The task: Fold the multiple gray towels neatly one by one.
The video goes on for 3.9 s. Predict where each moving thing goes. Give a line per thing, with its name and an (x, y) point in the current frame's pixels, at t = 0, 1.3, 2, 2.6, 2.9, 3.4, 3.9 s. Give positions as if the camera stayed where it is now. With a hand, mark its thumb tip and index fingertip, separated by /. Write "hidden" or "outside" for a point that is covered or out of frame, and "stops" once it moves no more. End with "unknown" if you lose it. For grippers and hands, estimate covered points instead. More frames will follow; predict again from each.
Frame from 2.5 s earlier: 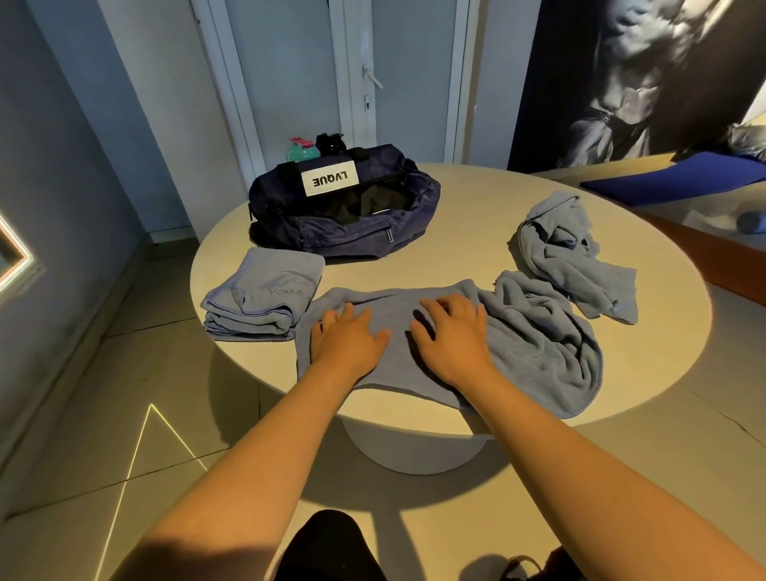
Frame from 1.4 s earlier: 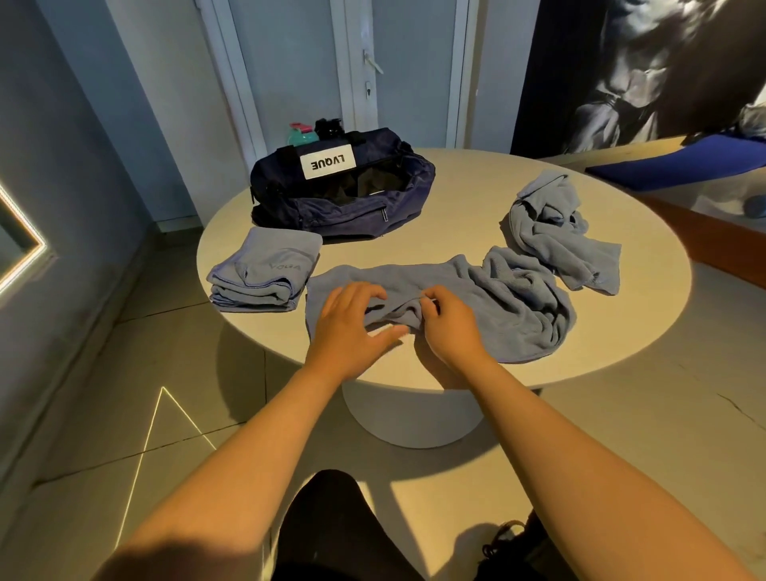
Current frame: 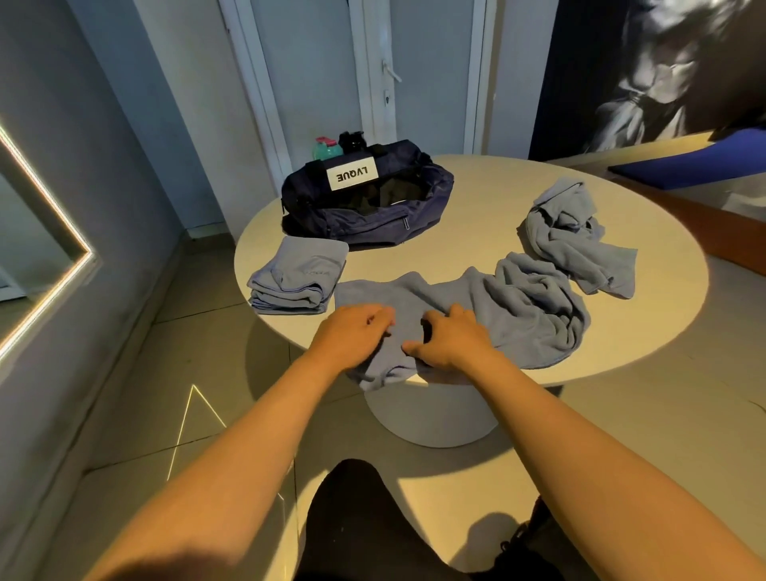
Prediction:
gray towel: (461, 317) (441, 313) (438, 318) (433, 322) (460, 319) (460, 326) (462, 327)
left hand: (386, 314)/(391, 329) (424, 306)/(424, 286) (503, 320)/(498, 293) (511, 316)/(502, 304) (514, 324)/(507, 295) (514, 331)/(502, 302) (517, 315)/(521, 301)
right hand: (406, 343)/(426, 330) (489, 295)/(489, 277) (534, 318)/(541, 304) (527, 313)/(515, 297) (581, 320)/(614, 284) (591, 342)/(604, 305) (555, 327)/(548, 311)

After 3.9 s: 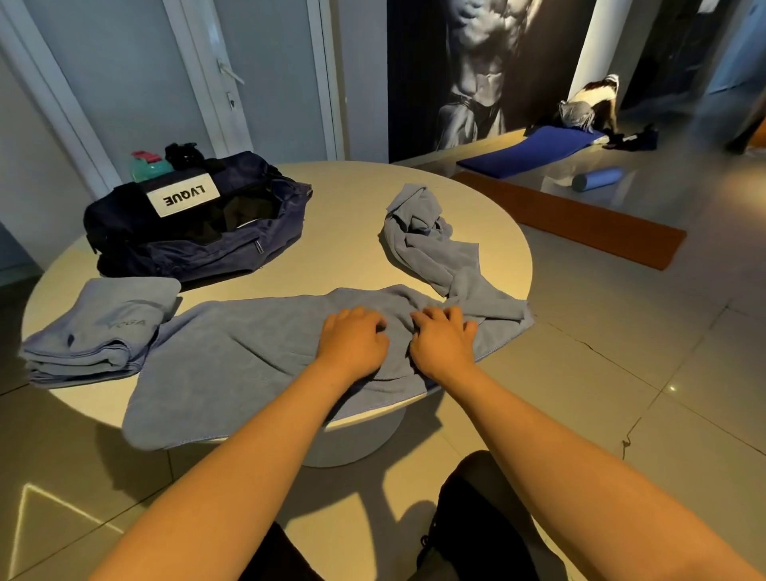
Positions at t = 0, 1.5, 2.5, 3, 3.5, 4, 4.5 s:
gray towel: (333, 353) (344, 344) (305, 351) (334, 336) (316, 344) (321, 341) (311, 343)
left hand: (383, 331)/(385, 314) (435, 330)/(427, 304) (274, 326)/(264, 346) (306, 319)/(310, 335) (248, 356)/(242, 381) (244, 352)/(244, 363) (266, 334)/(271, 311)
right hand: (420, 334)/(412, 318) (459, 297)/(460, 288) (361, 345)/(360, 323) (346, 346)/(350, 307) (294, 378)/(295, 330) (275, 376)/(286, 374) (307, 355)/(304, 350)

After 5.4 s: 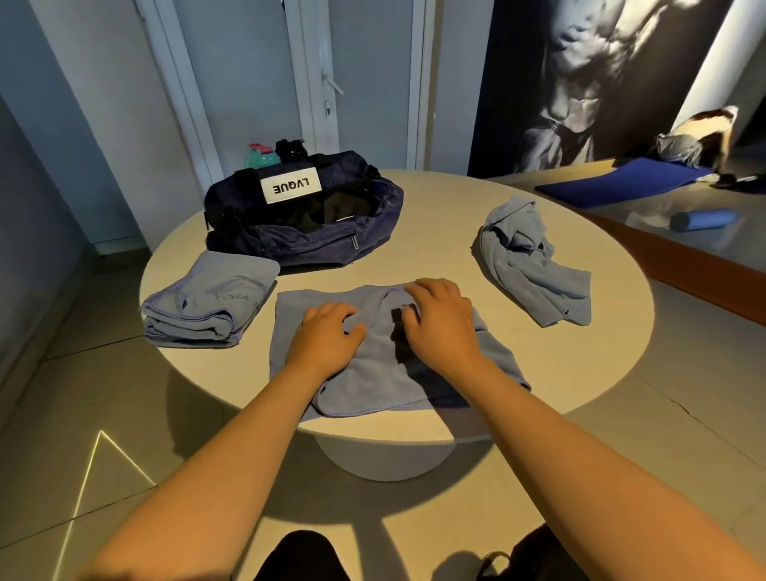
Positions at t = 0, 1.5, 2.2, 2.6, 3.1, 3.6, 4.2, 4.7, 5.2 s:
gray towel: (389, 347) (423, 333) (422, 332) (422, 331) (418, 330) stops
left hand: (359, 324)/(354, 308) (345, 302)/(329, 273) (300, 339)/(321, 331) (300, 337)/(324, 331) (311, 327)/(321, 323) (303, 344)/(323, 335) (302, 337)/(323, 331) (310, 321)/(323, 315) (330, 315)/(335, 294)
right hand: (411, 304)/(409, 287) (370, 317)/(375, 297) (319, 350)/(336, 332) (338, 327)/(345, 335) (335, 345)/(327, 343) (326, 371)/(322, 368) (326, 372)/(323, 374) (326, 359)/(318, 358) (350, 324)/(352, 316)

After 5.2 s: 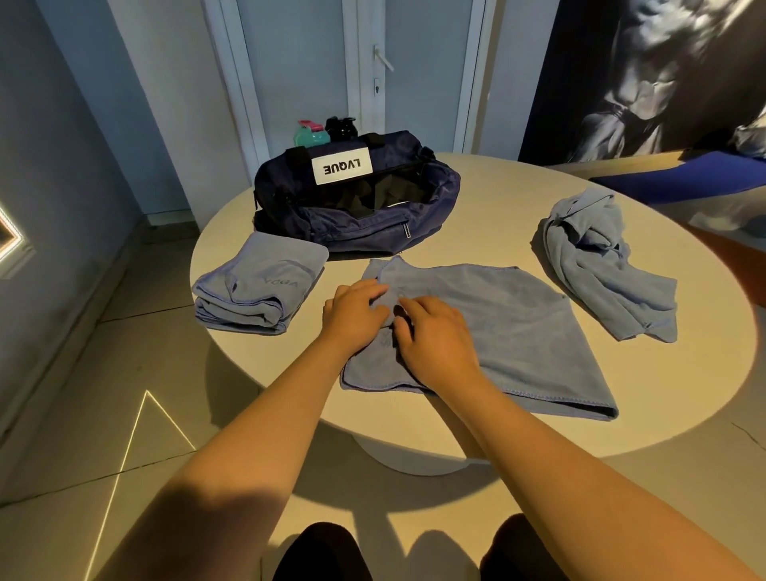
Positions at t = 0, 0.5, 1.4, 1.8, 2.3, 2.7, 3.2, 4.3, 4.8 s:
gray towel: (473, 335) (467, 331) (463, 330) (464, 333) (468, 339) (458, 340) (451, 342) (462, 354) (456, 345)
left hand: (379, 305)/(385, 283) (368, 295)/(367, 278) (352, 295)/(351, 295) (365, 293)/(358, 277) (388, 314)/(391, 298) (370, 336)/(379, 299) (466, 358)/(479, 334) (513, 409)/(511, 419) (509, 323)/(511, 319)
right hand: (402, 318)/(403, 309) (382, 335)/(400, 301) (379, 315)/(392, 286) (388, 318)/(400, 295) (406, 319)/(415, 298) (432, 345)/(436, 336) (536, 357)/(527, 348) (543, 384)/(536, 391) (551, 338)/(550, 332)

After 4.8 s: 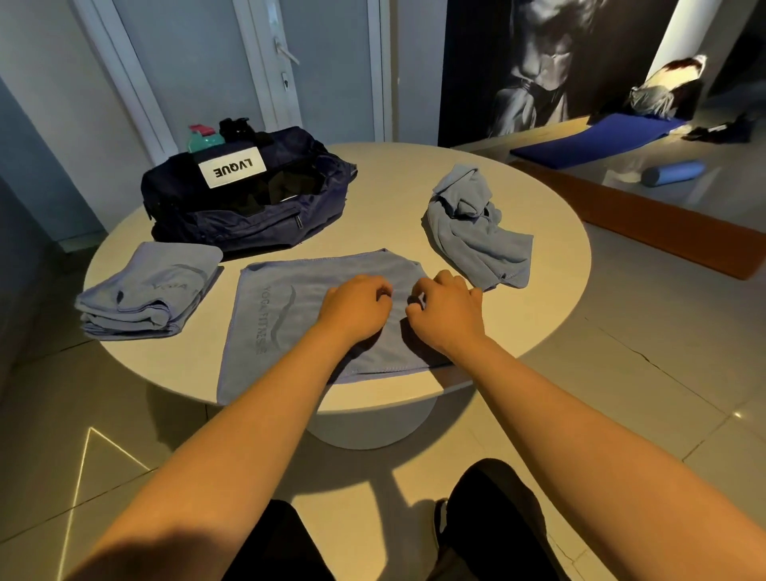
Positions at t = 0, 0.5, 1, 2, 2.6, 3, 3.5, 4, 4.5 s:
left hand: (383, 293)/(389, 289) (401, 245)/(384, 258) (403, 244)/(410, 236) (402, 264)/(407, 262) (409, 272)/(410, 252) (392, 259)/(393, 252) (416, 246)/(412, 256) (406, 244)/(425, 237) (387, 264)/(390, 262)
right hand: (416, 300)/(419, 295) (415, 287)/(415, 274) (413, 287)/(412, 278) (416, 292)/(421, 287) (414, 294)/(421, 273) (411, 301)/(421, 291) (407, 297)/(413, 285) (407, 297)/(414, 289) (410, 296)/(420, 278)

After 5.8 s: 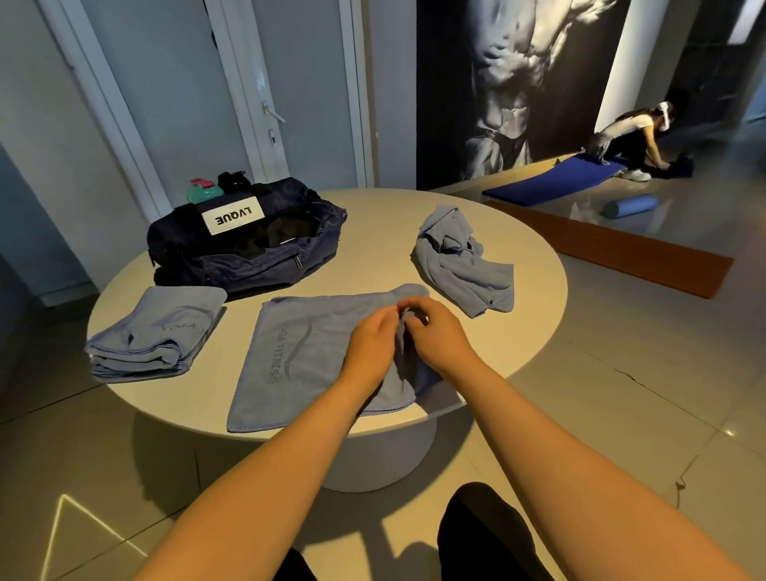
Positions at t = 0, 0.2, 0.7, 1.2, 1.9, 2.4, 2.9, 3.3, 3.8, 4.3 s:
gray towel: (335, 353) (318, 353) (285, 353) (296, 345) (305, 343) (306, 344) (303, 349) (304, 351) (315, 348) (311, 347)
left hand: (393, 313)/(407, 311) (357, 289)/(360, 297) (247, 354)/(252, 334) (264, 355)/(274, 328) (330, 381)/(322, 352) (314, 393)/(325, 362) (302, 386)/(308, 398) (283, 363)/(299, 362) (299, 341)/(298, 322) (325, 378)/(327, 361)
right hand: (414, 318)/(399, 306) (359, 311)/(350, 281) (311, 366)/(301, 364) (325, 379)/(324, 349) (359, 370)/(350, 358) (360, 377)/(348, 374) (349, 365)/(354, 392) (337, 381)/(336, 369) (326, 342)/(325, 320) (346, 354)/(347, 349)

